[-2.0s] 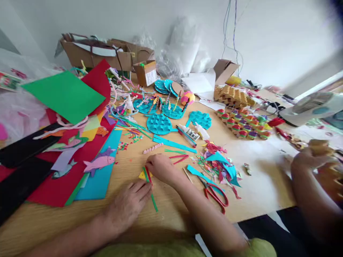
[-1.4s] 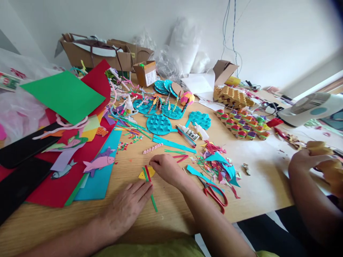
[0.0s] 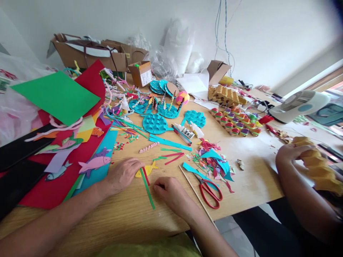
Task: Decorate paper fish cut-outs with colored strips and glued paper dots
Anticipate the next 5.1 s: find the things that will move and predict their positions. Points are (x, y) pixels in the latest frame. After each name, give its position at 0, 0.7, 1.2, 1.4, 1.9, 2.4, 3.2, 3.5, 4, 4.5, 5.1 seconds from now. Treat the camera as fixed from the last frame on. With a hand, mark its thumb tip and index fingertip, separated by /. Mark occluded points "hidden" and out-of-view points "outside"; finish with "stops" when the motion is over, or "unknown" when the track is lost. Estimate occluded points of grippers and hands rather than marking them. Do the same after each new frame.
green paper strip: (150, 197) (150, 197) (150, 197) (150, 197) (150, 197) (150, 199) (151, 196) (152, 196) (153, 197) (155, 193) (154, 190)
left hand: (134, 167)/(144, 167) (133, 163)/(144, 165) (132, 163)/(143, 164) (132, 161)/(143, 163) (134, 186)/(146, 185) unknown
right hand: (158, 186)/(155, 193) (167, 158)/(164, 158) (168, 157)/(166, 158) (169, 155)/(167, 156) (156, 206)/(157, 204) (155, 206)/(155, 204) (155, 208)/(156, 203) (157, 203)/(156, 202) (157, 203)/(157, 199) (160, 200)/(153, 194) (159, 195)/(154, 194)

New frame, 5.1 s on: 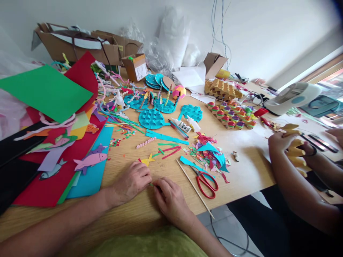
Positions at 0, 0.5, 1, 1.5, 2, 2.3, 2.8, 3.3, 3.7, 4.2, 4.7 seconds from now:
green paper strip: (152, 184) (149, 183) (146, 181) (145, 180) (145, 179) (156, 176) (161, 172) (148, 168) (147, 165) stops
left hand: (151, 181)/(148, 184) (150, 181)/(146, 185) (129, 170)/(140, 169) (133, 177)/(142, 174) (133, 177)/(142, 175) (134, 176)/(142, 174) (130, 174)/(141, 172) (148, 161)/(141, 168) (144, 157)/(141, 159) (142, 156)/(140, 160) (141, 156)/(139, 160)
right hand: (157, 188)/(152, 188) (154, 187)/(151, 190) (154, 185)/(152, 189) (152, 185)/(150, 188) (153, 183)/(151, 187) (163, 176)/(160, 181) (165, 173)/(162, 176) (158, 174)/(153, 174) (156, 171)/(151, 173) (152, 174)/(149, 175) (151, 174)/(148, 175)

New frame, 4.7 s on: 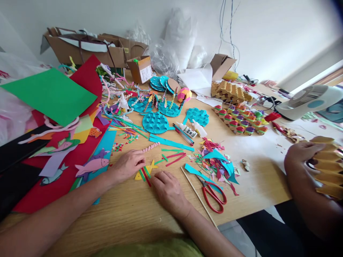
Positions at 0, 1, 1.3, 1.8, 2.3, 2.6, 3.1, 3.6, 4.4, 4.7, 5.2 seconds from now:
left hand: (144, 163)/(142, 167) (143, 163)/(142, 167) (143, 163)/(141, 167) (144, 162)/(142, 167) (144, 163)/(144, 164) (146, 162)/(144, 167) (144, 160)/(143, 163) (144, 192)/(154, 190) stops
right hand: (153, 182)/(150, 183) (153, 182)/(151, 183) (152, 182)/(151, 183) (152, 182)/(151, 183) (152, 183)/(150, 185) (149, 192)/(150, 189) (160, 187)/(158, 193) (155, 171)/(152, 176) (149, 168)/(148, 172) (146, 164)/(145, 167) (145, 164)/(145, 168)

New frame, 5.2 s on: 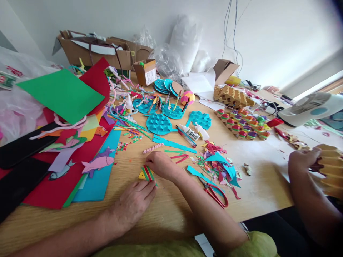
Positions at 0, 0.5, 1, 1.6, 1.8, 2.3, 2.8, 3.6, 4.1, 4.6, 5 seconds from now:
green paper strip: (150, 173) (150, 173) (149, 174) (151, 178) stops
long red paper strip: (181, 160) (181, 160) (181, 160) (181, 160) (181, 160) (181, 160) (181, 160) (181, 160) (181, 156) (189, 155) (187, 157)
left hand: (149, 193)/(157, 189) (147, 192)/(155, 192) (146, 195)/(156, 190) (142, 165)/(154, 168) (142, 166)/(152, 169) (143, 165)/(152, 167) (142, 166)/(152, 169) (141, 160)/(148, 161) (126, 144)/(130, 145) (113, 134)/(118, 131) (129, 145)/(134, 145)
right hand: (149, 164)/(148, 167) (158, 169)/(155, 172) (155, 180)/(152, 184) (156, 185)/(150, 186) (158, 184)/(151, 186) (154, 172)/(148, 177) (157, 182)/(151, 188) (184, 160)/(180, 161) (184, 157)/(183, 161) (186, 162)/(181, 164) (179, 162)/(174, 161)

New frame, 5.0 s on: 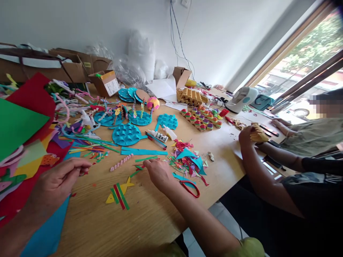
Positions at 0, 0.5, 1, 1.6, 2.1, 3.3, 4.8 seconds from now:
long red paper strip: (143, 166) (161, 157) (152, 164) (136, 187) (132, 199) (119, 191) (119, 191)
left hand: (83, 170)/(92, 167) (86, 171)/(93, 167) (104, 169)/(108, 167) (130, 171)/(126, 179) (130, 177)/(123, 185) (122, 179)/(119, 184) (122, 179)/(120, 184)
right hand: (151, 168)/(146, 170) (160, 157)/(155, 158) (154, 166)/(153, 169) (139, 185)/(139, 191) (148, 184)/(139, 176) (130, 198)/(126, 200) (130, 200)/(125, 201)

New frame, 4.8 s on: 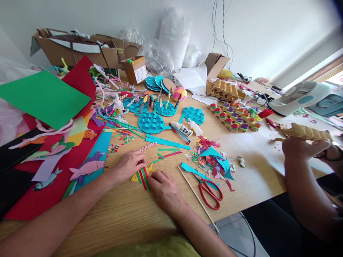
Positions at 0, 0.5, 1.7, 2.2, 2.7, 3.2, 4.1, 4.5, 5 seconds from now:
long red paper strip: (146, 173) (147, 173) (147, 174) (148, 181) stops
left hand: (145, 163)/(143, 167) (145, 163)/(143, 167) (145, 163)/(143, 167) (143, 160)/(143, 164) (143, 189)/(153, 186) (144, 193)/(152, 189) (141, 194)/(152, 190) stops
right hand: (151, 183)/(147, 183) (151, 183)/(147, 183) (147, 192)/(147, 188) (160, 188)/(155, 191) (152, 171)/(149, 177) (148, 171)/(148, 177) (146, 163)/(145, 167) (147, 163)/(146, 167) (148, 167)/(147, 172)

